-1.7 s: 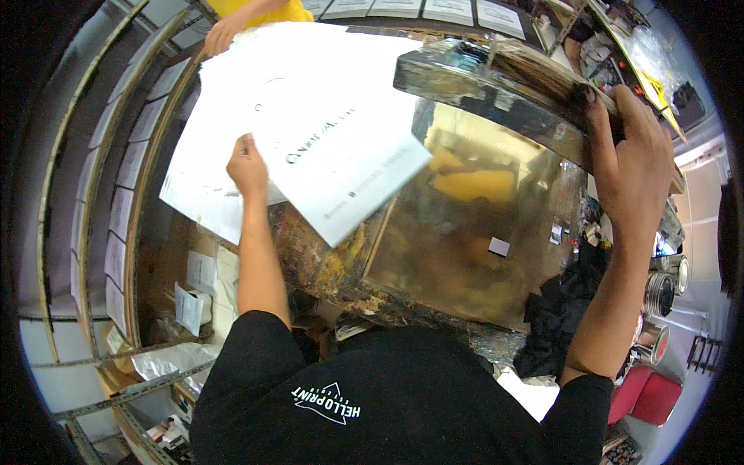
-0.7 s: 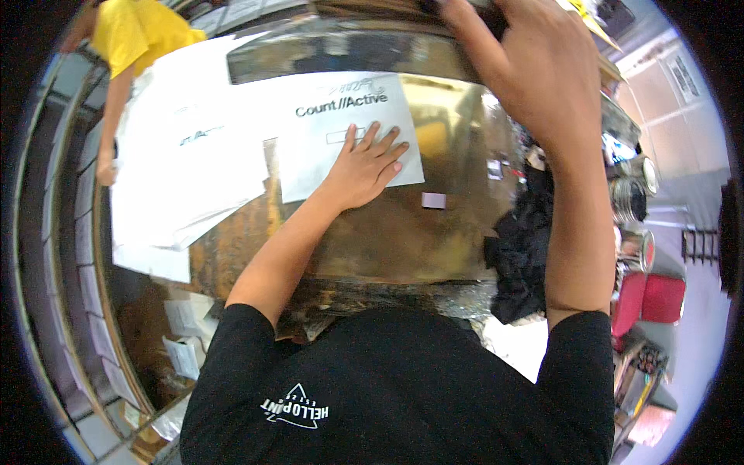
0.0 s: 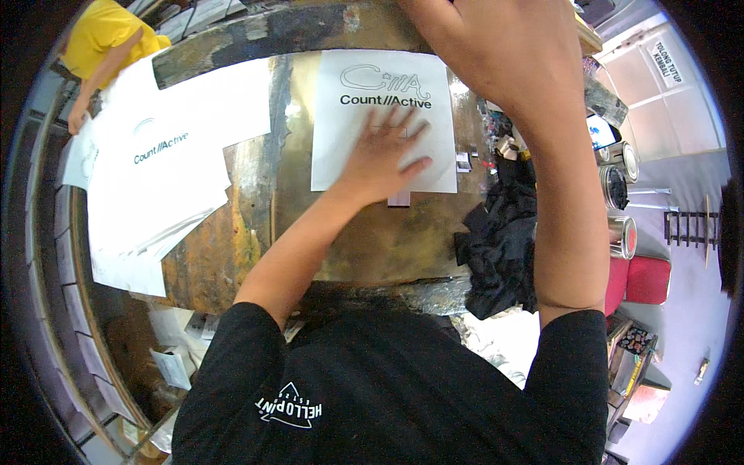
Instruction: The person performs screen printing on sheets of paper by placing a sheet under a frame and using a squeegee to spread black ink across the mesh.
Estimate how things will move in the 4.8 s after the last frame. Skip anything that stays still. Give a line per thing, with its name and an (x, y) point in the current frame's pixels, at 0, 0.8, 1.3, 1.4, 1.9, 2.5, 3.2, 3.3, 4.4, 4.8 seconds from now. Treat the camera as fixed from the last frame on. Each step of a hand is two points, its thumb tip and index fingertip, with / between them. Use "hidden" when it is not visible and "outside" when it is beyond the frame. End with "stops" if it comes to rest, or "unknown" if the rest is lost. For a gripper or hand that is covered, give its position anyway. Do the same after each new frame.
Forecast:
wooden screen printing frame: (360, 23) (375, 116) (379, 108) (374, 98) (340, 27) (342, 37) (352, 35) (354, 35) (354, 29) (389, 53)
wooden squeegee: (392, 108) (390, 168) (401, 161) (400, 158) (401, 94) outside (402, 0) (405, 2) (414, 12) (417, 16)
white printed sheet: (385, 123) hidden hidden hidden (388, 126) (270, 143) (140, 174) (140, 174) hidden hidden
white printed sheet: (165, 170) (165, 170) (165, 170) (165, 170) (165, 170) (165, 170) (175, 194) (174, 194) (383, 126) (380, 140)
left hand: (420, 156)/(420, 123) (315, 235)/(272, 183) (307, 221)/(265, 174) (296, 202)/(247, 158) (328, 64)/(321, 50) (177, 126)/(176, 125) (196, 180)/(193, 167) (197, 175)/(197, 162) (442, 168)/(449, 147) (299, 140)/(266, 95)
right hand: outside (404, 171)/(396, 158) (404, 174)/(410, 155) (396, 169)/(415, 148) outside outside outside outside outside (396, 27)/(451, 30)

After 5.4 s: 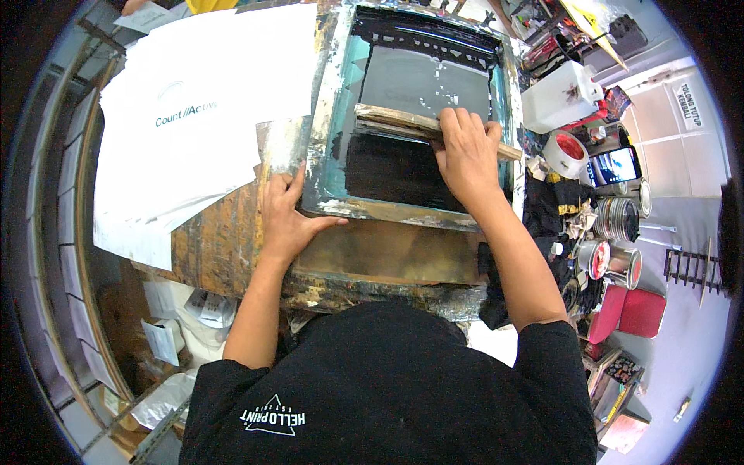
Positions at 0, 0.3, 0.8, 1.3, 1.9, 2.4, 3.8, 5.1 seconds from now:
wooden screen printing frame: (421, 107) (421, 107) (421, 107) (425, 76) (410, 35) (413, 39) (411, 48) (448, 46)
wooden squeegee: (436, 130) (429, 142) (429, 184) (487, 52) (501, 6) (478, 11) (478, 26) (497, 21)
white printed sheet: (442, 145) (442, 145) (442, 145) (442, 145) (413, 124) (199, 98) hidden hidden
white printed sheet: (188, 137) (188, 137) (188, 137) (188, 137) (188, 137) (188, 137) (187, 140) (428, 132)
left hand: (341, 224)/(306, 167) (339, 224)/(306, 165) (339, 218)/(303, 162) (295, 86)/(290, 64) (338, 57)/(334, 45) (139, 112)/(135, 115) (193, 131)/(190, 129) (464, 171)/(465, 141)
right hand: (442, 145)/(446, 127) (440, 145)/(436, 138) (428, 194)/(432, 180) (483, 66)/(526, 51) (493, 3)/(536, 20) (498, 19)/(533, 9) (490, 29)/(529, 24) (499, 0)/(545, 46)

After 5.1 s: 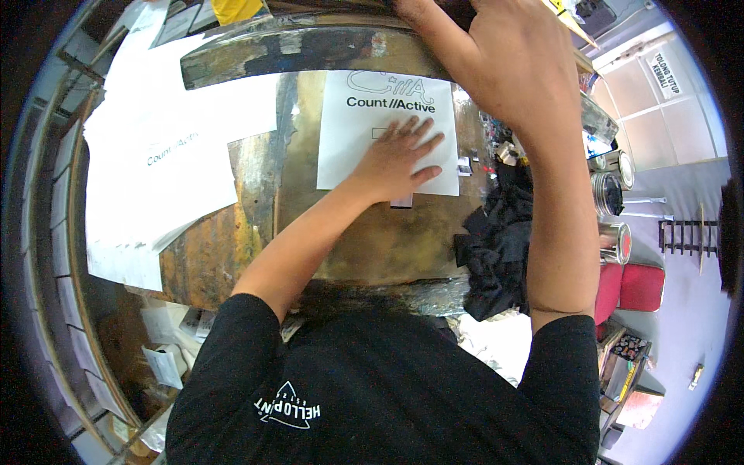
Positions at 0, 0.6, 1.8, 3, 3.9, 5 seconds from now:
wooden screen printing frame: (384, 44) (380, 111) (380, 111) (351, 52) (336, 32) (350, 26)
wooden squeegee: (413, 9) (399, 155) (389, 171) (407, 8) outside outside
white printed sheet: (388, 131) hidden hidden (381, 133) (183, 115) (150, 102)
left hand: (430, 165)/(428, 136) (317, 224)/(275, 174) (313, 234)/(275, 180) (317, 69)/(317, 51) (128, 125)/(124, 127) (192, 146)/(191, 150)
right hand: outside/(469, 23) (415, 168)/(409, 138) (405, 179)/(398, 168) outside/(481, 17) outside outside

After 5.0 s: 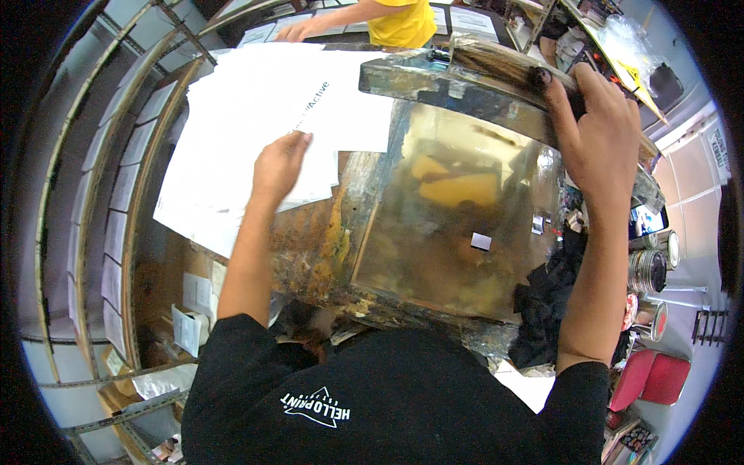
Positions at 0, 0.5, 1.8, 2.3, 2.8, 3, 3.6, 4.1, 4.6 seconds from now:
wooden screen printing frame: (482, 87) (496, 95) (518, 105) (481, 150) (477, 151) stops
wooden squeegee: (537, 73) (539, 73) (543, 78) (499, 145) (499, 82) (495, 82) (491, 137) (494, 173) (483, 213)
white printed sheet: (291, 169) (379, 182) (486, 179) hidden hidden hidden hidden hidden hidden
left hand: (309, 142)/(304, 146) (415, 203)/(393, 168) (447, 165)/(422, 121) (399, 251)/(365, 195) (402, 261)/(365, 198) (402, 261)/(365, 199) (403, 254)/(368, 194) (407, 244)/(371, 188) (408, 246)/(373, 190)
right hand: (545, 81)/(577, 86) (545, 79)/(574, 91) (543, 79)/(571, 96) (507, 161)/(509, 141) (503, 91)/(502, 73) (500, 92)/(500, 73) (504, 151)/(509, 125) (504, 192)/(505, 169) (495, 215)/(492, 206)

